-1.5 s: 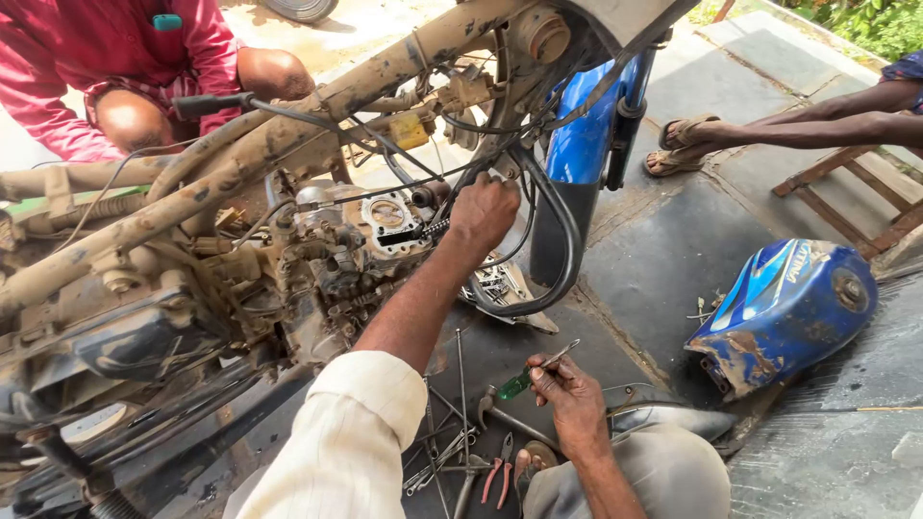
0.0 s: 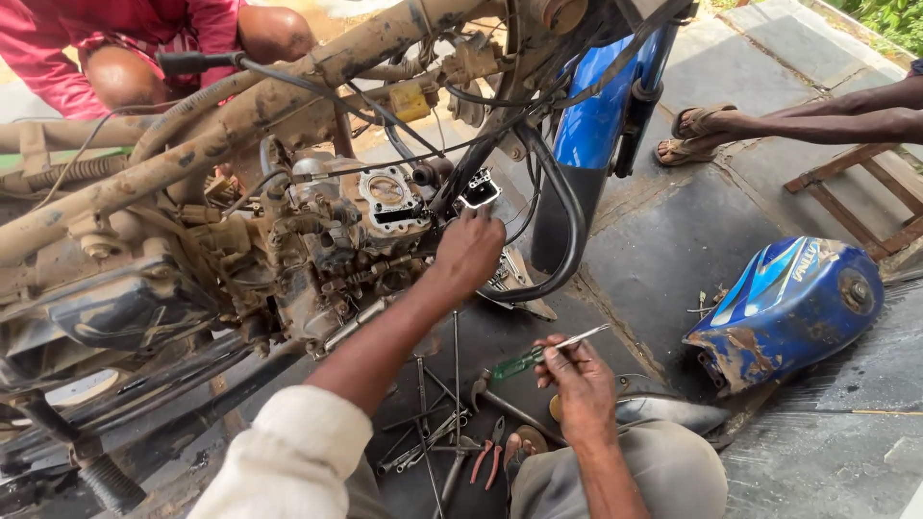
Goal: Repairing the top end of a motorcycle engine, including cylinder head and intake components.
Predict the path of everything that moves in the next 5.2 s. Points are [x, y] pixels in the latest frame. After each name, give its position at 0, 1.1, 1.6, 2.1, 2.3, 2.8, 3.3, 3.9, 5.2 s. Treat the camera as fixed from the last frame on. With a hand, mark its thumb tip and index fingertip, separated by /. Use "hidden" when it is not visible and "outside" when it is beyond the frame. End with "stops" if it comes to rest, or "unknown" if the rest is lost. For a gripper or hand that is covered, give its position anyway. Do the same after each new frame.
green-handled screwdriver: [542, 355] [418, 328] [421, 338] [427, 343] [422, 343] [436, 357] [505, 336] [476, 368] [465, 300]
left hand: [482, 247]/[485, 237] [415, 343]/[413, 320] [407, 355]/[403, 326] [408, 361]/[409, 330] [406, 361]/[406, 330] [426, 378]/[429, 349] [457, 363]/[463, 354] [462, 209]/[463, 206] [466, 198]/[461, 197]
right hand: [547, 353]/[544, 341] [514, 282]/[505, 282] [445, 352]/[437, 329] [473, 351]/[474, 335] [466, 353]/[459, 333] [475, 367]/[447, 340] [488, 351]/[479, 346] [472, 385]/[474, 374] [468, 307]/[459, 308]

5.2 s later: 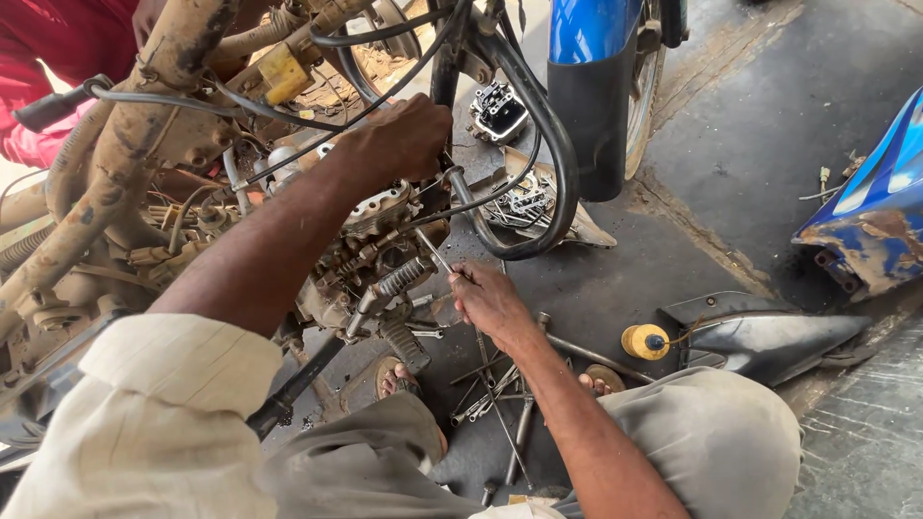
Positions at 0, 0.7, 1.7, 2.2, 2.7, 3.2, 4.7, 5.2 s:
green-handled screwdriver: [450, 271] [427, 269] [429, 276] [429, 282] [434, 309] [411, 299] hidden hidden
left hand: [421, 156]/[415, 157] [415, 175]/[428, 147] [447, 176]/[452, 161] [430, 166]/[437, 152] [420, 166]/[429, 135] [415, 172]/[432, 146] [414, 160]/[432, 151] [411, 164]/[424, 143]
right hand: [452, 280]/[448, 280] [427, 270]/[420, 284] [417, 277]/[413, 277] [429, 302]/[424, 289] [437, 333]/[458, 316] [411, 317]/[419, 305] [303, 321]/[331, 280] [311, 318]/[329, 284]

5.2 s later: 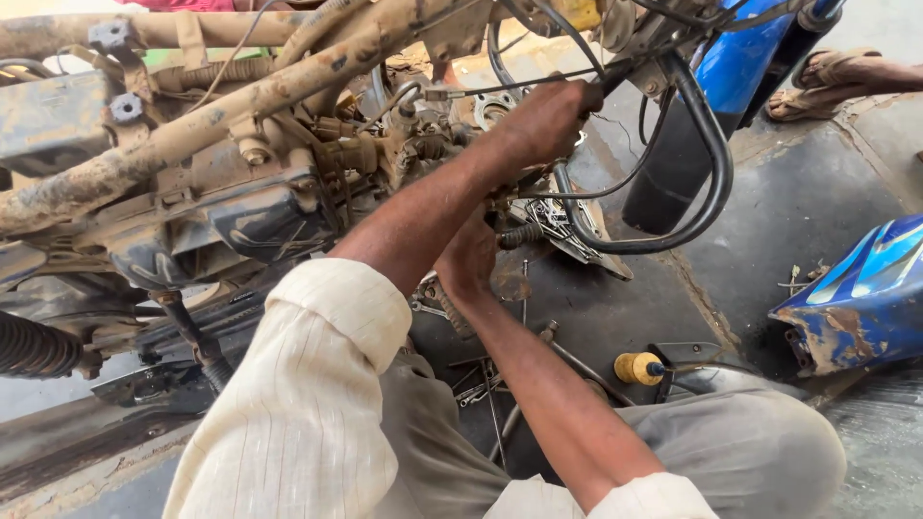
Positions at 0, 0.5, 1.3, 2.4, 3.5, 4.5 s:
green-handled screwdriver: hidden hidden [614, 208] [544, 127] [562, 129] [567, 121]
left hand: [572, 123]/[589, 109] [565, 128]/[581, 121] [554, 145]/[573, 119] [479, 173]/[448, 164] [472, 177]/[431, 173] [435, 159]/[452, 109]
right hand: [420, 233]/[449, 207] [445, 219]/[462, 215] [577, 202]/[582, 182] [560, 109]/[548, 119] [565, 99]/[543, 114] [568, 90]/[548, 116]

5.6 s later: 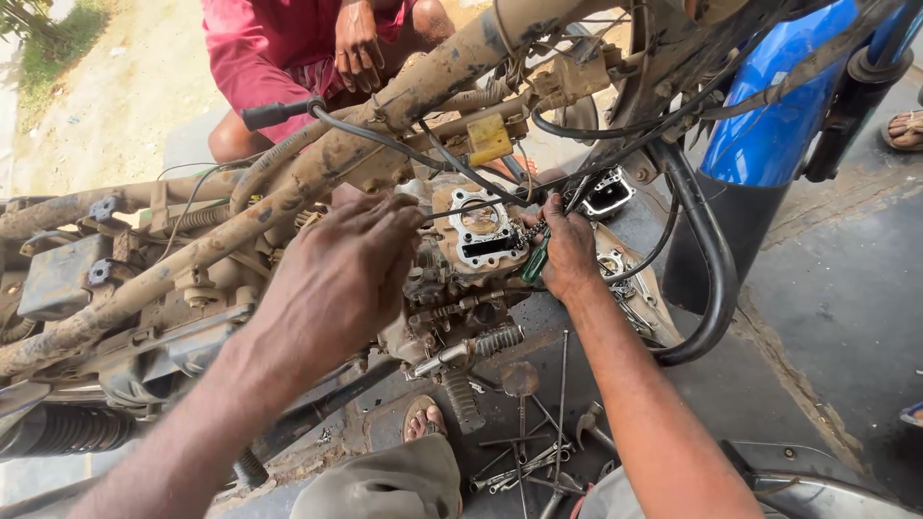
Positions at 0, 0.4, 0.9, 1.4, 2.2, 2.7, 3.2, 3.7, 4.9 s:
green-handled screwdriver: [541, 251] [520, 252] [514, 282] [501, 305] [430, 389] [390, 437] [390, 437] hidden hidden
timing chain: [532, 232] [514, 231] [514, 239] [520, 246] hidden hidden hidden hidden hidden
left hand: [411, 236]/[412, 215] [442, 270]/[446, 250] [456, 420]/[464, 397] [424, 422]/[427, 400] [350, 422]/[363, 389] [329, 432]/[344, 392] [344, 437]/[350, 407] [362, 460]/[370, 424] [391, 407]/[393, 361]
right hand: [558, 195]/[542, 213] [536, 198]/[527, 203] [536, 226]/[527, 241] [535, 256]/[530, 259] [561, 478]/[573, 445] [544, 408]/[547, 392] [505, 497]/[506, 489] [493, 515]/[495, 506] [460, 306]/[460, 314]

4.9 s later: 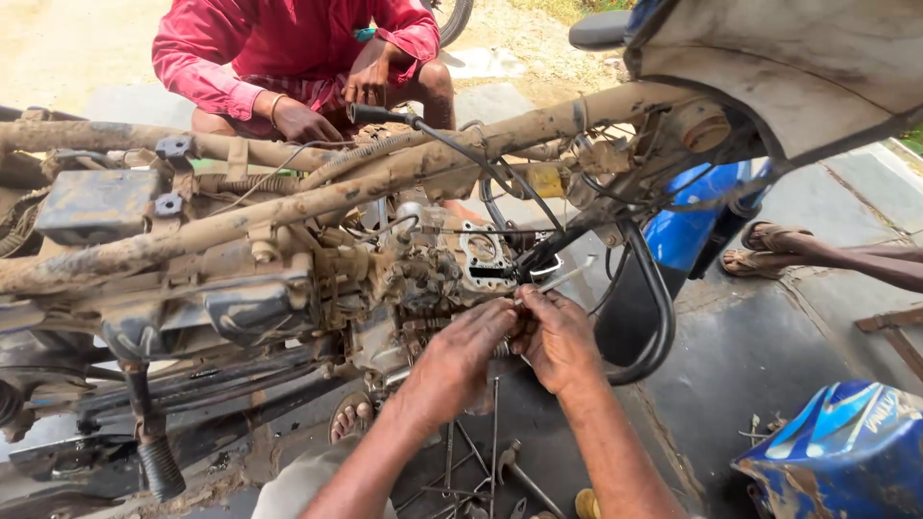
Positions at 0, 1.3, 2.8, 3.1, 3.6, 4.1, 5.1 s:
silver ring spanner: [560, 280] [452, 157] [422, 168] [458, 166] [460, 160] [462, 153] [428, 163]
left hand: [481, 356]/[507, 310] [432, 332]/[414, 298] [430, 326]/[414, 308] [433, 324]/[414, 299] [437, 316]/[416, 296] [439, 318]/[419, 306] [431, 329]/[417, 308]
right hand: [531, 286]/[522, 295] [442, 259]/[445, 255] [442, 259]/[450, 250] [459, 264]/[465, 255] [473, 266]/[476, 256] [457, 248]/[460, 238] [431, 256]/[434, 239]

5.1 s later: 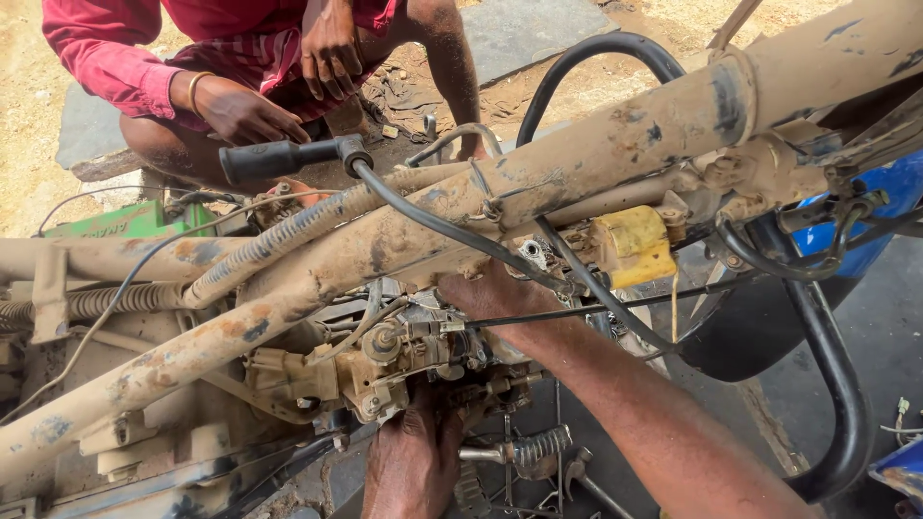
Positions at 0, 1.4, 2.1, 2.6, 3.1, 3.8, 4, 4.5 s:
silver ring spanner: [431, 136] hidden [494, 267] [549, 370] [546, 423] [563, 457] [582, 439] [651, 427]
left hand: [452, 417]/[432, 378] [450, 415]/[430, 367] [449, 416]/[420, 375] [461, 431]/[419, 369] [496, 437]/[477, 382] [501, 442]/[514, 413] [509, 446]/[516, 418] [526, 478]/[542, 461]
right hand: [448, 278]/[451, 250] [454, 232]/[453, 206] [505, 246]/[505, 222] [528, 340]/[508, 328] [562, 455]/[533, 421] [593, 494]/[572, 455] [601, 456]/[597, 436] [624, 430]/[614, 441]

